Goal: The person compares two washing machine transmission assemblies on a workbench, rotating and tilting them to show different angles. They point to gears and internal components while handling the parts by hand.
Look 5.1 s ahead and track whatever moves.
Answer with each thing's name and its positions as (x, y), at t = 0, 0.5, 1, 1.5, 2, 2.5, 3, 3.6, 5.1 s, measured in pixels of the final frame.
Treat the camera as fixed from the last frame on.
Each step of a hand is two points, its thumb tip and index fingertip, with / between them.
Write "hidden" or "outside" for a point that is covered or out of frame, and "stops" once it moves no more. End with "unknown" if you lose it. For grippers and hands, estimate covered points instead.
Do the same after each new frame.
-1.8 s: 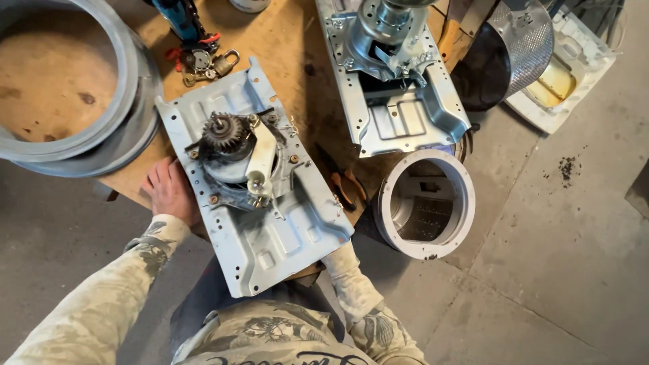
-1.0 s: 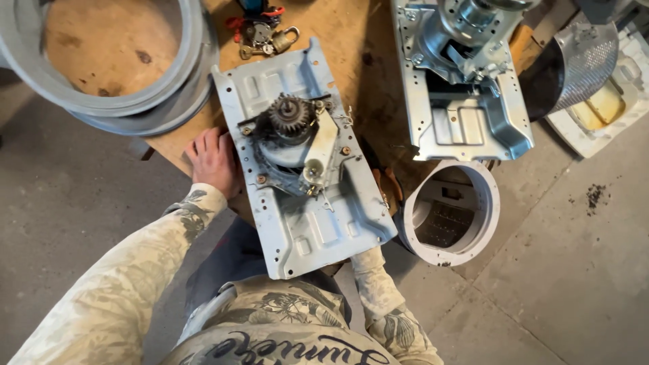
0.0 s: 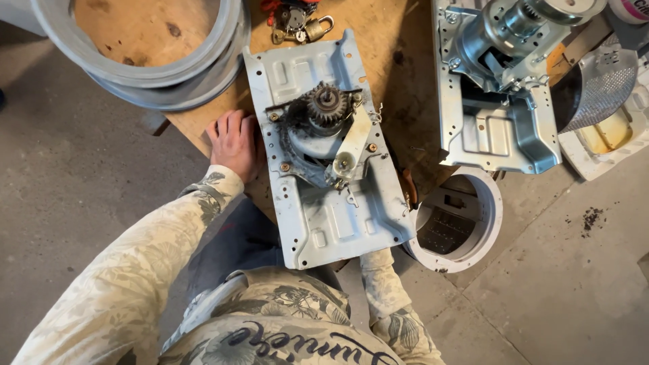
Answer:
worn transmission assembly with exposed gear and gray metal plate: (328, 152) (341, 166) (339, 158) (342, 164) (346, 160) (344, 170) (331, 173) (333, 169) (357, 167)
left hand: (257, 140)/(253, 116) (342, 180)/(360, 172) (346, 180)/(357, 174) (322, 177)/(315, 166) (363, 183)/(362, 176) (342, 190)/(337, 182) (248, 171)/(238, 163) (255, 170)/(245, 161) (262, 162)/(251, 146)
right hand: (390, 253)/(387, 233) (393, 255)/(391, 236) (405, 247)/(403, 227) (399, 208)/(393, 186) (385, 203)/(383, 188) (373, 204)/(363, 198) (477, 217)/(470, 211) (353, 218)/(384, 196) (389, 253)/(414, 239)

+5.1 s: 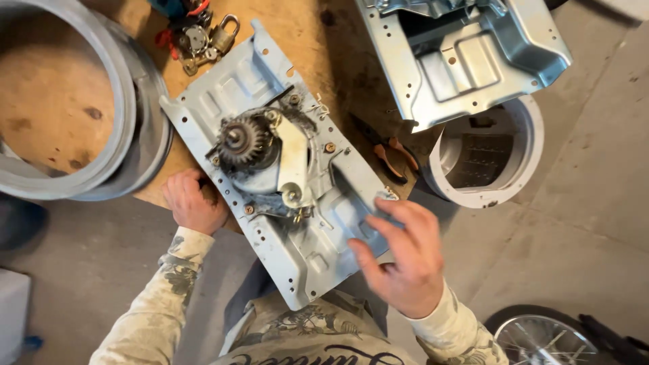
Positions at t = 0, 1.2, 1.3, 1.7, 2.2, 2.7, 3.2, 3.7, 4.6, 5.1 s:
worn transmission assembly with exposed gear and gray metal plate: (281, 167) (266, 157) (268, 155) (280, 152) (262, 160) (266, 159) (268, 155) (275, 157) (294, 144) (305, 142)
left hand: (221, 183)/(202, 174) (230, 185)/(212, 180) (229, 186)/(212, 179) (234, 185)/(213, 173) (253, 212)/(195, 134) (250, 209)/(195, 130) (246, 203)/(193, 125) (239, 207)/(184, 165) (291, 210)/(271, 157) (289, 204)/(281, 153)
right hand: (354, 240)/(372, 217) (327, 189)/(328, 160) (329, 188)/(329, 158) (335, 192)/(345, 144) (293, 209)/(327, 128) (282, 204)/(330, 139) (287, 204)/(330, 145) (413, 216)/(444, 187) (373, 244)/(354, 180) (376, 239)/(353, 196)

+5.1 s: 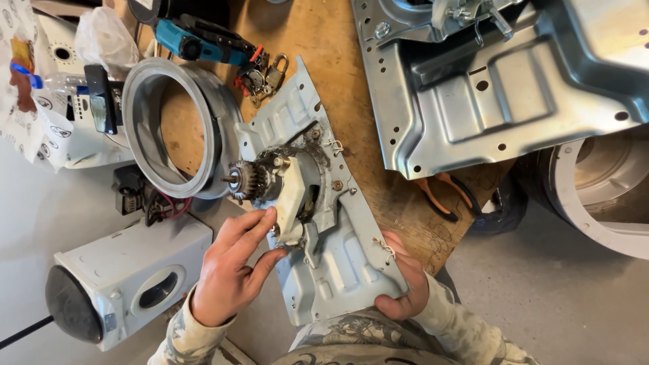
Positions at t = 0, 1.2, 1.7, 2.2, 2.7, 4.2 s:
worn transmission assembly with exposed gear and gray metal plate: (312, 195) (260, 215) (256, 202) (256, 206) (256, 209) (251, 217)
left hand: (281, 253)/(270, 211) (228, 243)/(209, 185) (248, 231)/(218, 171) (247, 231)/(213, 169) (247, 231)/(211, 170) (245, 235)/(209, 174)
right hand: (377, 299)/(364, 248) (294, 279)/(301, 227) (259, 257)/(276, 192) (254, 257)/(280, 199) (255, 261)/(288, 201) (244, 272)/(271, 210)

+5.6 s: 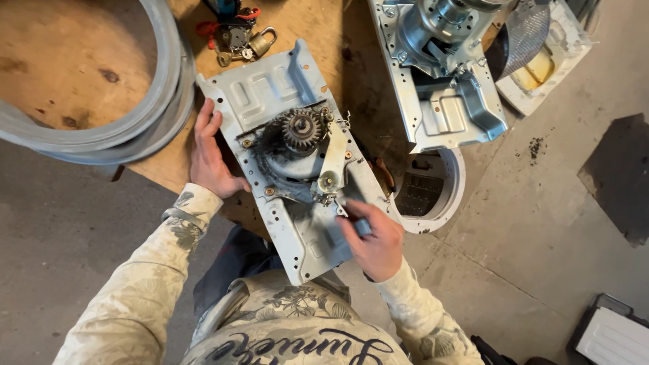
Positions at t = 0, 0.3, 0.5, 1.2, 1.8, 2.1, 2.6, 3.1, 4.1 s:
left hand: (257, 185)/(215, 112) (260, 185)/(217, 112) (258, 185)/(218, 112) (257, 182)/(203, 106) (262, 178)/(201, 114) (262, 177)/(203, 115) (261, 178)/(205, 118) (256, 167)/(203, 116) (256, 166)/(204, 116)
right hand: (338, 221)/(350, 199) (351, 224)/(360, 214) (348, 219)/(353, 210) (346, 218)/(353, 210) (396, 210)/(399, 202) (404, 159)/(411, 145) (378, 164)/(384, 143) (386, 152)/(392, 145) (384, 151)/(389, 143)

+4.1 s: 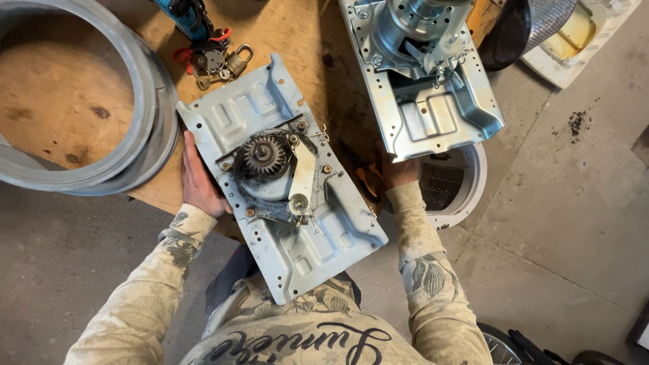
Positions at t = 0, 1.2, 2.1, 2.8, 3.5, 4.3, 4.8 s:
left hand: (239, 178)/(183, 135) (239, 177)/(184, 135) (202, 171)/(192, 152) (206, 171)/(186, 147) (214, 169)/(203, 146) (222, 173)/(210, 145) (229, 181)/(209, 144)
right hand: (379, 147)/(383, 139) (383, 142)/(386, 129) (385, 136)/(391, 123) (385, 129)/(391, 114) (382, 128)/(386, 115) (374, 132)/(385, 113) (370, 131)/(385, 106)

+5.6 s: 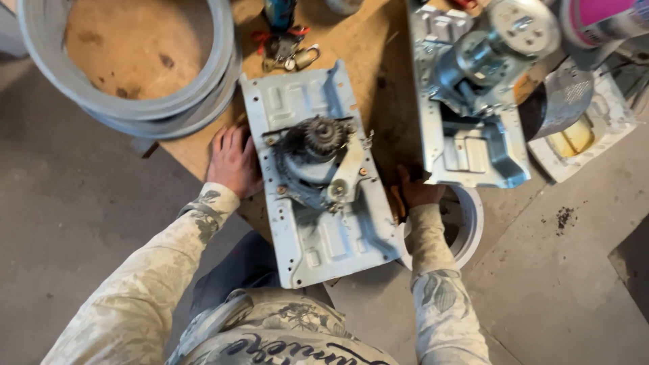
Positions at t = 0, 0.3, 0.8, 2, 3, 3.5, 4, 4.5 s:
worn transmission assembly with exposed gear and gray metal plate: (316, 174) (316, 174) (314, 165) (308, 165) (358, 180) (345, 169) (342, 165) (315, 170)
left hand: (267, 175)/(256, 131) (258, 158)/(243, 129) (269, 193)/(247, 143) (281, 213)/(265, 146) (251, 174)/(239, 150) (255, 170)/(241, 150) (260, 167)/(249, 147) (261, 167)/(256, 143)
right hand: (399, 169)/(416, 160) (416, 186)/(425, 172) (392, 218)/(399, 193) (389, 209)/(395, 195) (402, 214)/(406, 199) (397, 212)/(399, 198) (424, 241)/(426, 226) (409, 260)/(413, 246)

